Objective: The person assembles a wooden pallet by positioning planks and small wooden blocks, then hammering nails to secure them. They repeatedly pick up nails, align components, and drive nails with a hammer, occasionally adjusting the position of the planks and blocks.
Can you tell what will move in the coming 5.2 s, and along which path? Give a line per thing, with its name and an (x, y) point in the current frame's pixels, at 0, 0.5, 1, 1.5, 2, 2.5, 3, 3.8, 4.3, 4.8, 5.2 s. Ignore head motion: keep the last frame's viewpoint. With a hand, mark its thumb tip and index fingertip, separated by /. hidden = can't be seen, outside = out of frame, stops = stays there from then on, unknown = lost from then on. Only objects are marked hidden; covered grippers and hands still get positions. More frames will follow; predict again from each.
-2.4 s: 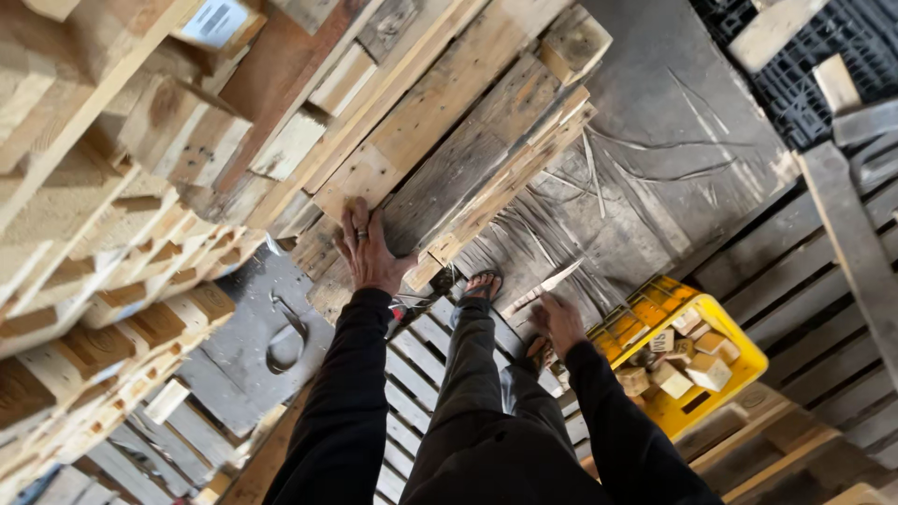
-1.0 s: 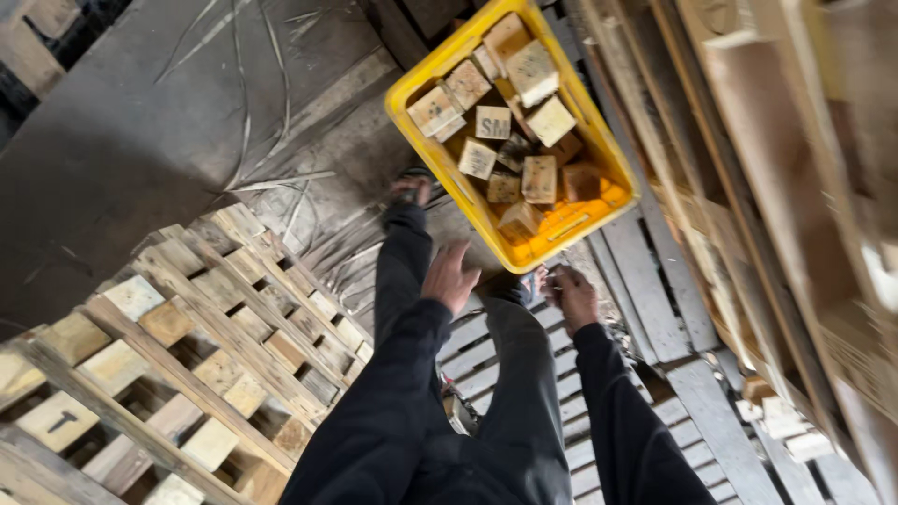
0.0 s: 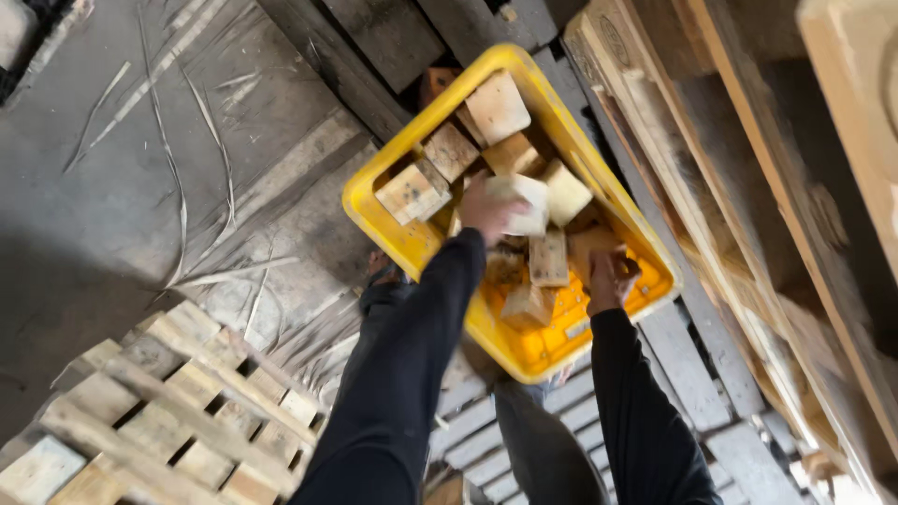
pale wooden block: (522, 205) outside hidden hidden hidden hidden hidden hidden hidden hidden hidden
reddish-brown wooden block: (595, 252) outside hidden hidden hidden hidden hidden outside stops
yellowish wooden block: (564, 194) (564, 194) (564, 194) (564, 194) (555, 201) (544, 362) (560, 337) outside stops
whitish wooden block: (497, 108) (497, 108) (497, 108) (497, 108) (500, 126) (481, 154) (506, 266) hidden hidden hidden hidden
pinkish wooden block: hidden hidden hidden hidden hidden (474, 116) (474, 116) (474, 116) (474, 116) (475, 125) (470, 142)
tan wooden block stamped SM: (511, 154) (511, 154) (511, 154) (511, 154) (511, 154) (511, 154) (511, 154) (511, 154) (511, 154) (511, 154) (500, 172)
left hand: (533, 197)/(512, 164) outside outside (461, 273)/(435, 218) (511, 157)/(492, 86) (481, 180)/(503, 122) (512, 309)/(501, 240) unknown
right hand: (594, 238)/(626, 246) outside outside (519, 329)/(528, 317) (535, 193)/(582, 216) (563, 381)/(569, 350) (573, 361)/(575, 340) outside (493, 429)/(494, 412) (508, 204)/(521, 163) (503, 199)/(506, 145)

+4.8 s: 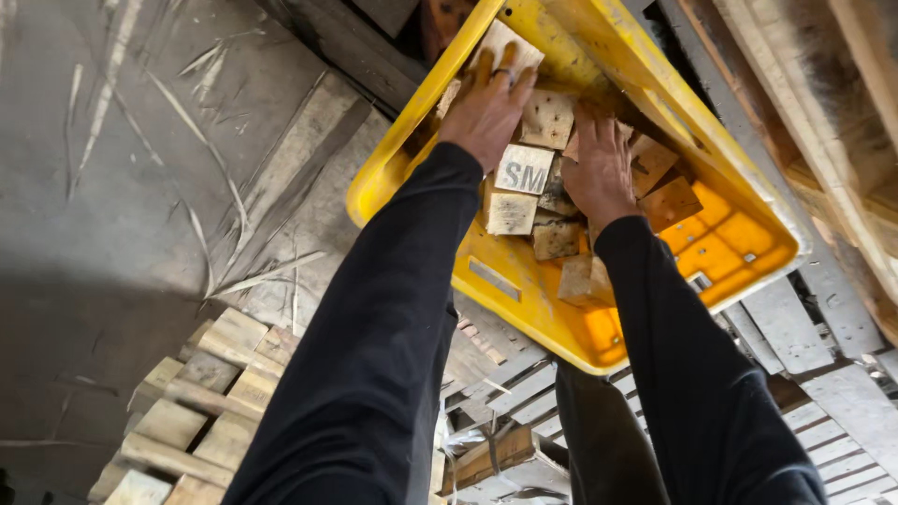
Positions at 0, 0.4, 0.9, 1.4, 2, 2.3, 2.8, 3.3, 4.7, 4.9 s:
pinkish wooden block: (505, 53) (500, 78) (547, 123) outside hidden hidden hidden hidden hidden hidden
tan wooden block stamped SM: (546, 119) (548, 119) (631, 232) outside hidden hidden hidden hidden hidden hidden
stack of reddish and tan wooden blocks: (604, 124) (604, 124) (604, 124) (604, 124) (604, 124) (604, 124) (604, 124) (618, 135) (577, 245) (573, 231)
left hand: (490, 109)/(531, 60) (529, 85)/(542, 38) (555, 146)/(533, 96) outside/(735, 455) unknown
right hand: (562, 158)/(576, 100) (554, 152)/(552, 76) (632, 270)/(672, 202) outside unknown

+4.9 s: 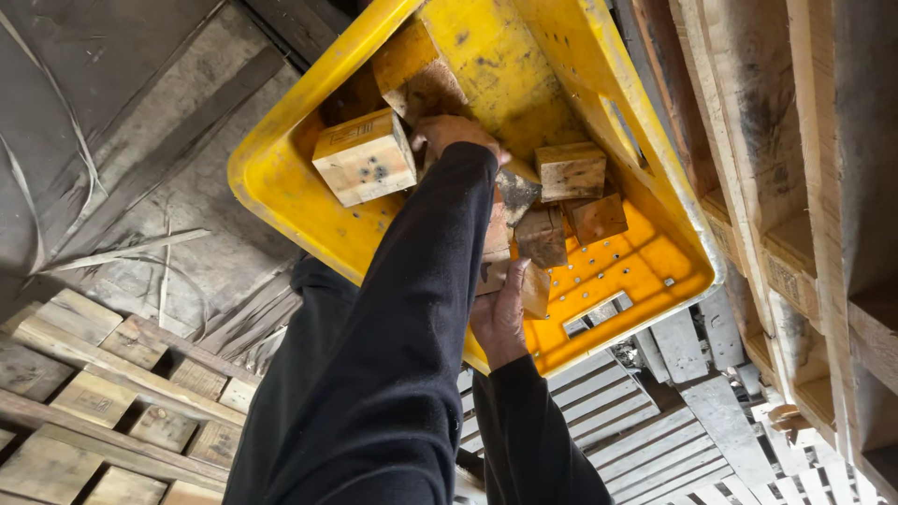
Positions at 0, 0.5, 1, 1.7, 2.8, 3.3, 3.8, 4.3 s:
pale wooden block stamped SM: (446, 161) (504, 180) hidden hidden hidden hidden hidden hidden
stack of reddish and tan wooden blocks: (494, 245) (526, 269) outside hidden hidden hidden hidden hidden
left hand: (491, 149)/(457, 149) (520, 195)/(493, 142) unknown
right hand: (530, 254)/(487, 241) (587, 296)/(561, 262) outside unknown

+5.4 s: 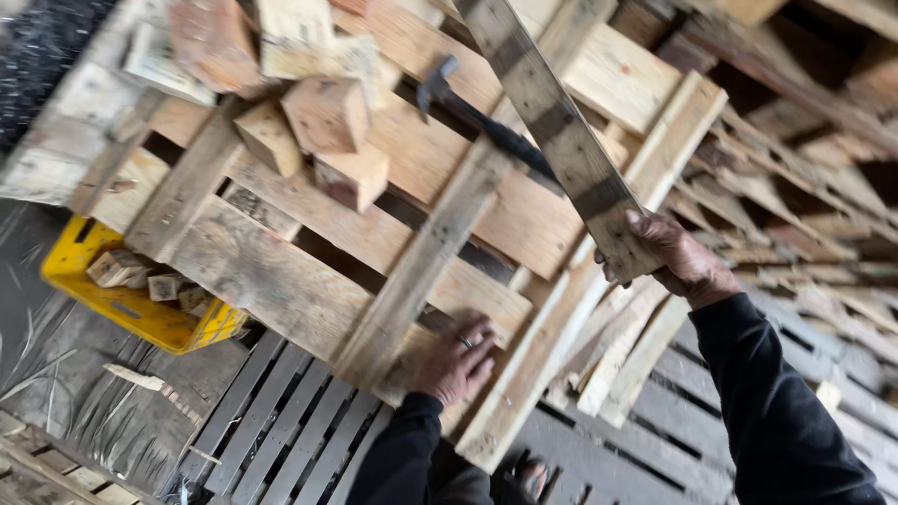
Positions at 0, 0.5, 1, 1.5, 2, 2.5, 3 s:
wooden plank with dark bands: (550, 119) (781, 479) (612, 446) (593, 425) (580, 433) (620, 441) (660, 455)
weathered wooden plank: (618, 328) (618, 328) (618, 328) (603, 377) (617, 421) (649, 431) (717, 459)
left hand: (489, 357)/(491, 334) (462, 366)/(464, 350) (547, 425)/(520, 403) (550, 419)/(548, 400) (578, 452)/(558, 426) (631, 463)/(581, 433) (675, 475)/(645, 472)
right hand: (631, 211)/(598, 222) outside (590, 495)/(576, 486) (570, 465)/(560, 457) (574, 454)/(551, 441) (619, 458)/(588, 435) (641, 456)/(633, 441)

